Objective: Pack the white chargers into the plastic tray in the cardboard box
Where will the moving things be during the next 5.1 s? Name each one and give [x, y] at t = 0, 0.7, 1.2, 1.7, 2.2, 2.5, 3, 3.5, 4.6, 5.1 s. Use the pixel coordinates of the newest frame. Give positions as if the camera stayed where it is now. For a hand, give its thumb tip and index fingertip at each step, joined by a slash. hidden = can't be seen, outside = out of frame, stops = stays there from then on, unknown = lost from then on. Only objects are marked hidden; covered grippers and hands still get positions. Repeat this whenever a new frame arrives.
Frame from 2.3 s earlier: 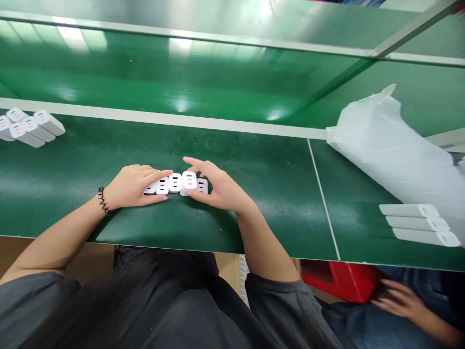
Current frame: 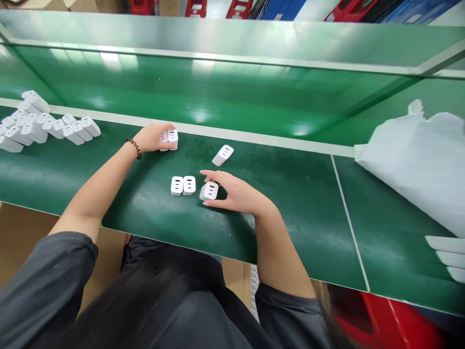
pair of white chargers: [183, 185] [185, 187] [172, 202] [176, 215] [122, 239] [64, 244] [70, 251] [87, 260] hidden hidden
white charger: [209, 191] [197, 187] [176, 179] [175, 197] [111, 222] [35, 247] [45, 259] [70, 266] hidden hidden
left hand: [174, 147]/[172, 132] [196, 203]/[196, 171] [162, 165]/[177, 177] [174, 214]/[167, 193] [87, 269]/[85, 259] [42, 284]/[49, 273] [61, 266]/[58, 242] [77, 253]/[80, 254] [105, 241]/[99, 234] [116, 215]/[110, 214]
right hand: [206, 202]/[200, 173] [200, 199]/[192, 170] [192, 209]/[191, 183] [181, 211]/[177, 200] [133, 229]/[118, 225] [64, 241]/[55, 243] [75, 247]/[63, 249] [80, 263]/[84, 261] [60, 243]/[54, 242] [119, 218]/[112, 219]

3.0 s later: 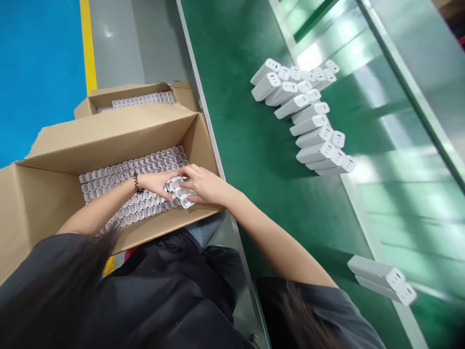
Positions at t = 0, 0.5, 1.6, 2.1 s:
pair of white chargers: [184, 197] [166, 199] hidden hidden
white charger: [174, 184] [160, 192] hidden hidden
left hand: [172, 200]/[186, 178] [170, 189]/[167, 189] [176, 194]/[176, 182] [201, 191]/[197, 182]
right hand: [189, 198]/[181, 187] [162, 195]/[163, 195] [226, 220]/[217, 206] [267, 260]/[262, 251]

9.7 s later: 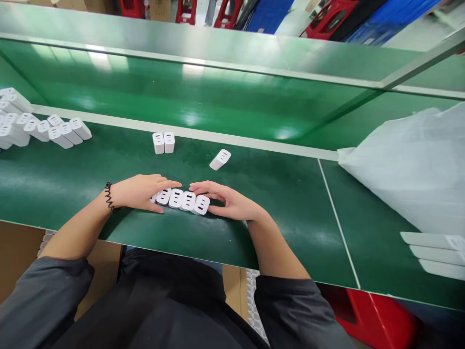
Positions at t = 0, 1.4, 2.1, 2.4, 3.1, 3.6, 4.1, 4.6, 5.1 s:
white charger: [154, 198] [146, 190] [152, 193] [152, 192] [152, 192] [152, 192] [152, 192] [152, 192] [160, 194]
white charger: [163, 196] [163, 196] [163, 196] [163, 196] [163, 196] [164, 188] [168, 162] [176, 167] [176, 167]
white charger: [188, 201] [188, 201] [188, 201] [188, 201] [188, 201] [194, 198] [197, 175] [185, 177] [185, 177]
white charger: [201, 205] [201, 201] [201, 203] [201, 204] [201, 204] [201, 204] [201, 204] [201, 204] [191, 201]
left hand: [162, 209]/[178, 186] [143, 195]/[169, 178] [155, 205]/[175, 180] [149, 207]/[171, 176] [158, 212]/[177, 182] [165, 196]/[182, 169] [169, 172]/[169, 154] [162, 173]/[165, 158] [158, 205]/[171, 189]
right hand: [205, 208]/[190, 188] [202, 212]/[191, 188] [200, 217]/[188, 191] [187, 220]/[183, 183] [184, 213]/[181, 182] [194, 205]/[196, 174] [200, 182]/[206, 156] [206, 194]/[198, 178] [190, 211]/[183, 190]

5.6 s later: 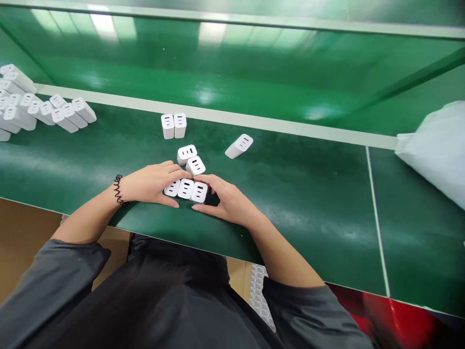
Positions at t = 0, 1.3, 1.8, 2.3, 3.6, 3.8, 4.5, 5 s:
white charger: [172, 187] hidden hidden [165, 201] [62, 247] hidden hidden hidden
white charger: [186, 188] [187, 192] [182, 194] [172, 181] [60, 240] hidden hidden hidden
white charger: [200, 192] [201, 191] [203, 194] [178, 158] [59, 234] hidden hidden hidden
left hand: [179, 205]/[190, 179] [201, 203]/[204, 181] [202, 211]/[207, 181] [159, 150]/[185, 159] [75, 245]/[53, 223] [93, 235]/[88, 226] [109, 212]/[107, 211] [113, 212]/[110, 211]
right hand: [196, 206]/[192, 179] [212, 199]/[202, 179] [215, 190]/[205, 183] [187, 212]/[186, 192] [66, 230]/[70, 229] [82, 234]/[83, 234] [103, 219]/[104, 215] unknown

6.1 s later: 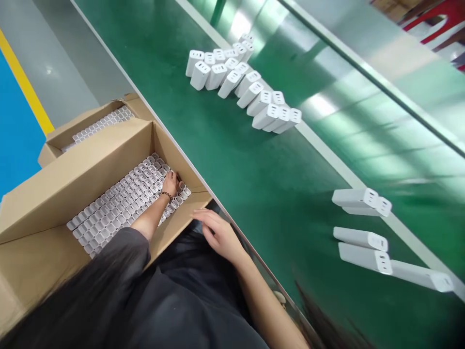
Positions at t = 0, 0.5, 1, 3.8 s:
left hand: [182, 180]/[179, 174] [177, 177]/[174, 172] [180, 181]/[176, 174] outside
right hand: [205, 223]/[189, 219] [221, 241]/[207, 232] [227, 248]/[214, 238] outside

